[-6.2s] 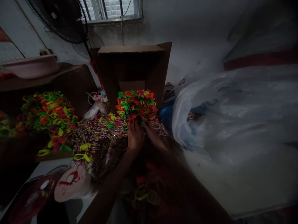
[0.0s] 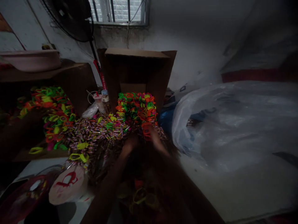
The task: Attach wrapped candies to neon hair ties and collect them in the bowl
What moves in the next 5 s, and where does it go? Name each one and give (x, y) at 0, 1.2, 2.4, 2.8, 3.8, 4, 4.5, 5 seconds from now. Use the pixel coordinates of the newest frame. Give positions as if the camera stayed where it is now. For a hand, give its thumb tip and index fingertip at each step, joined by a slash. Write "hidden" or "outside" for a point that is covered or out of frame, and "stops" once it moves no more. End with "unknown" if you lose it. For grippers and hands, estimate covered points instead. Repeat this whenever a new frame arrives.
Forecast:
orange hair tie: (146, 131) (145, 136) (145, 135) (145, 136) stops

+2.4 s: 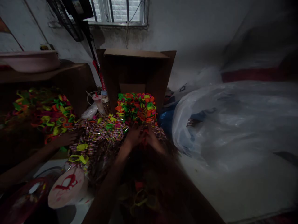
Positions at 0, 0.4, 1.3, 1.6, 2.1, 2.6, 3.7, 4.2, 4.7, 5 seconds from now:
orange hair tie: (145, 136) (145, 137) (145, 138) (145, 138) (145, 138) (146, 139) (145, 140) (145, 163) (134, 168) (134, 168)
orange hair tie: hidden hidden hidden hidden hidden hidden hidden hidden (142, 135) (147, 127)
left hand: (145, 132)/(145, 129) (144, 132)/(144, 129) (142, 129)/(145, 130) (142, 129)/(144, 130) (142, 130)/(144, 130) (144, 132)/(143, 127) (146, 132)/(146, 132) (133, 122)/(138, 132) (134, 136)/(134, 137) (139, 125)/(139, 125)

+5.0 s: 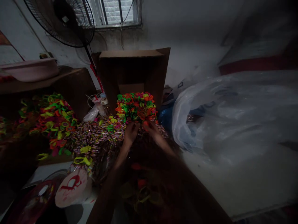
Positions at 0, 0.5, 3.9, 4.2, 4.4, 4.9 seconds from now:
wrapped candy: (134, 127) (140, 128) hidden hidden hidden hidden
left hand: (139, 124)/(138, 125) (142, 126)/(145, 126) (138, 141)/(139, 140) unknown
right hand: (145, 126)/(145, 121) (148, 121)/(144, 121) (142, 145)/(143, 145) (142, 136)/(142, 136) (142, 131)/(141, 130) (150, 121)/(143, 127)

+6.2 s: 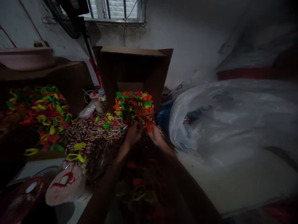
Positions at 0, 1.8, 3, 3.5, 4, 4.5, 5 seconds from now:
orange hair tie: (149, 127) (144, 127) (147, 133) hidden hidden hidden hidden
pink hair tie: hidden hidden hidden hidden (136, 122) (146, 126) (144, 125)
left hand: (143, 127)/(141, 127) (143, 128)/(142, 126) (129, 121)/(133, 125) unknown

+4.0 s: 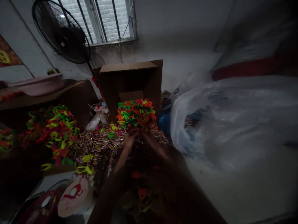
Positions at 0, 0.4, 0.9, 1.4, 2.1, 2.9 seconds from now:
pink hair tie: (138, 131) (148, 133) (146, 133) (144, 134) (150, 138) (150, 134)
left hand: (138, 132)/(139, 130) (142, 135)/(140, 131) (140, 135)/(142, 134) (144, 134)/(144, 132) (148, 136)/(150, 137) (150, 139)/(149, 134)

